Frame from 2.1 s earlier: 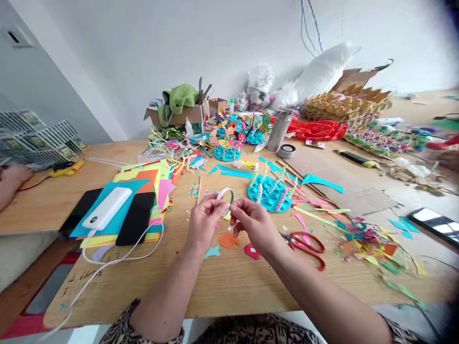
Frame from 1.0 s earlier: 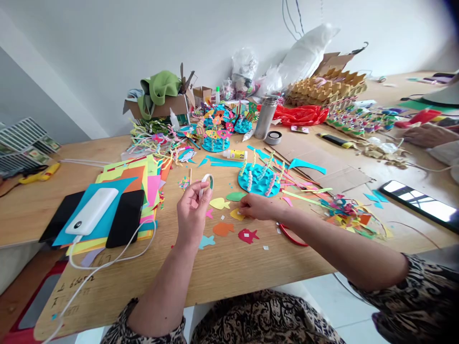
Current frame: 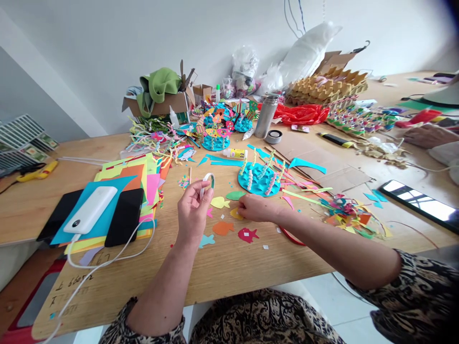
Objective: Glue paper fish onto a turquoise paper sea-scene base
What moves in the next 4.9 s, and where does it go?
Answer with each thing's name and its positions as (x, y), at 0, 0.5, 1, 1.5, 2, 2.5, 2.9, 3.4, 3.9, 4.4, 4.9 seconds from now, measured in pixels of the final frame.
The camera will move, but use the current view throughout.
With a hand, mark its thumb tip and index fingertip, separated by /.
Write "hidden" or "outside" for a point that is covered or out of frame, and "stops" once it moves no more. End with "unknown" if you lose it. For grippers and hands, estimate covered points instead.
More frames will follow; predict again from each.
white tape roll: (209, 183) (209, 182) (209, 183) (212, 185) (213, 187) (214, 186) (217, 186) (216, 185) (218, 191) (212, 191) (213, 194)
red-handled scissors: (290, 234) (290, 234) (290, 234) (290, 234) (302, 227) (313, 216) (250, 188) (228, 184) (225, 182) (237, 197) (233, 207)
left hand: (213, 189)/(209, 183) (213, 190)/(210, 184) (214, 190)/(211, 185) (214, 190)/(208, 186) (215, 193)/(207, 186) (214, 190)/(206, 182) (219, 193)/(209, 182) (221, 194)/(214, 183) (221, 191)/(217, 191) (211, 189)/(209, 189) (216, 191)/(214, 190)
right hand: (242, 211)/(243, 215) (242, 212)/(244, 217) (237, 211)/(252, 217) (292, 222)/(293, 223) (300, 224)/(302, 230) (303, 219)/(300, 222) (237, 194)/(244, 199) (223, 190)/(229, 193) (221, 186)/(230, 191) (232, 202)/(246, 204) (225, 213)/(240, 215)

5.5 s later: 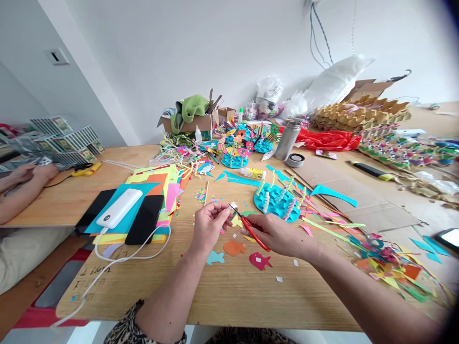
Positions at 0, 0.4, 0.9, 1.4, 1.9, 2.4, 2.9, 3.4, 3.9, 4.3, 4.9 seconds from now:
white tape roll: (228, 211) (228, 211) (223, 207) (221, 201) (225, 204) (220, 202) (222, 205) (219, 202) (215, 198) (214, 198) (210, 198)
red-handled scissors: (248, 226) (248, 226) (250, 222) (260, 230) (258, 240) (308, 259) (314, 281) stops
small white tape piece: hidden hidden (234, 203) (232, 211) (235, 223) (232, 219) (229, 215) (227, 211) (231, 210) (232, 211) (232, 239)
left hand: (231, 210)/(229, 208) (231, 209)/(229, 207) (233, 209)/(227, 204) (231, 210)/(230, 210) (239, 217)/(236, 220) (230, 208)/(228, 208) (229, 205)/(228, 210) (222, 200)/(226, 207) (222, 201)/(229, 207) (225, 203)/(231, 209) (225, 202)/(226, 207)
right hand: (239, 230)/(254, 238) (241, 227)/(255, 236) (249, 221)/(256, 227) (259, 229)/(268, 229) (256, 239)/(265, 239) (313, 260)/(316, 265) (259, 223)/(262, 231) (229, 210)/(232, 216) (233, 212)/(236, 218) (234, 213)/(236, 218) (238, 242)/(239, 245)

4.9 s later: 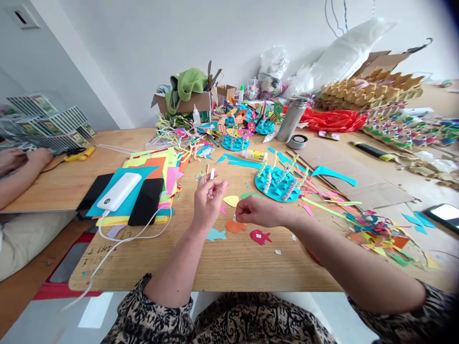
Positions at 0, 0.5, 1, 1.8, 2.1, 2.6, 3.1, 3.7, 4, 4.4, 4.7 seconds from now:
white tape roll: (212, 179) (212, 177) (213, 178) (214, 178) (214, 177) (216, 181) (229, 180) (240, 186) (242, 188) (231, 184) (234, 187)
red-handled scissors: (311, 255) (311, 255) (311, 255) (311, 255) (311, 255) (311, 255) (311, 255) (311, 255) (311, 255) (315, 241) (316, 238)
left hand: (227, 182)/(228, 187) (228, 184)/(228, 186) (228, 184)/(229, 187) (229, 185)/(229, 187) (229, 184)/(230, 187) (225, 183)/(221, 183) (234, 189)/(225, 175) (248, 197)/(239, 179) (245, 194)/(238, 191) (233, 186)/(227, 185) (236, 188)/(229, 188)
right hand: (240, 220)/(241, 223) (239, 226)/(243, 228) (239, 225)/(242, 228) (236, 225)/(239, 227) (234, 226)/(237, 219) (232, 222)/(238, 219) (311, 223)/(308, 230) (248, 190)/(248, 194) (252, 193)/(245, 197) (317, 234)/(313, 231) (325, 243)/(322, 248)

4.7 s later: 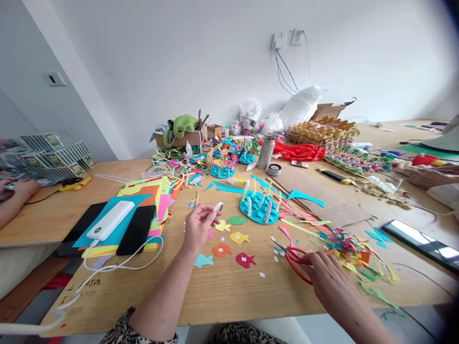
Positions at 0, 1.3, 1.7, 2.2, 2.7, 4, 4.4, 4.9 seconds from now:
white tape roll: (217, 209) (214, 209) (216, 211) (215, 211) (216, 212) (209, 208) (211, 210) (203, 203)
red-handled scissors: (294, 257) (229, 224) (230, 223) (231, 221) (231, 219) (230, 218) (227, 223) (277, 250)
right hand: (301, 261)/(301, 268) (219, 229)/(232, 234) (219, 229)/(233, 234) (220, 227)/(234, 233) (220, 226)/(235, 233) (235, 224)/(241, 224) (233, 231)/(240, 230) (287, 256)/(289, 256)

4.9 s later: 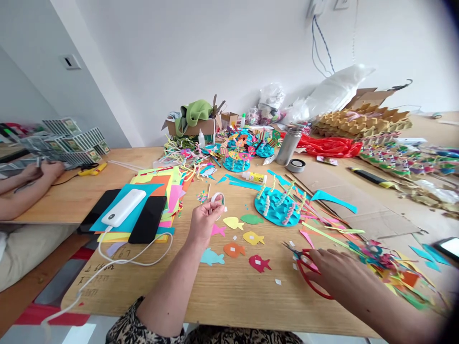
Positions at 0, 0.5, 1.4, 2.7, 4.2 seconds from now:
white tape roll: (217, 201) (219, 201) (219, 201) (208, 197) (211, 197)
red-handled scissors: (306, 265) (317, 283) stops
left hand: (226, 206)/(224, 205) (227, 206)/(225, 205) (227, 206)/(226, 205) (218, 200)/(218, 201) (220, 202)/(219, 201)
right hand: (308, 264)/(310, 265) (292, 242)/(295, 250) (226, 207)/(231, 215) (254, 217)/(251, 220) unknown

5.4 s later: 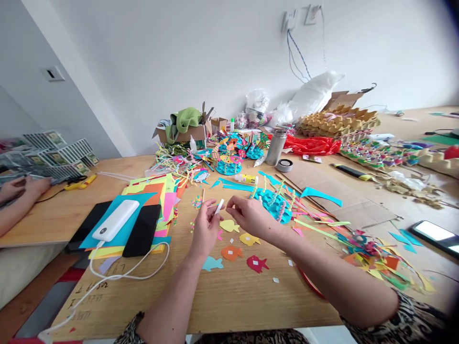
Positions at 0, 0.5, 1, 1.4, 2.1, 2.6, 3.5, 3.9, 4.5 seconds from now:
white tape roll: (218, 208) (222, 213) (222, 211) (220, 215) (220, 214) (224, 217) stops
red-handled scissors: (307, 279) (307, 279) (307, 279) (307, 279) (342, 263) (288, 245) (254, 230) stops
left hand: (223, 212)/(217, 202) (227, 213)/(222, 207) (227, 215)/(223, 213) (223, 213)/(217, 210) (225, 214)/(217, 207) (229, 216)/(226, 211) (232, 218)/(229, 214) (232, 219)/(230, 215) (232, 219)/(226, 214)
right hand: (229, 209)/(228, 210) (229, 210)/(228, 210) (239, 214)/(232, 206) (306, 256)/(307, 261) (319, 255)/(323, 263) (264, 233)/(276, 235) (243, 228)/(255, 233) (239, 229)/(254, 235) (242, 229)/(256, 232)

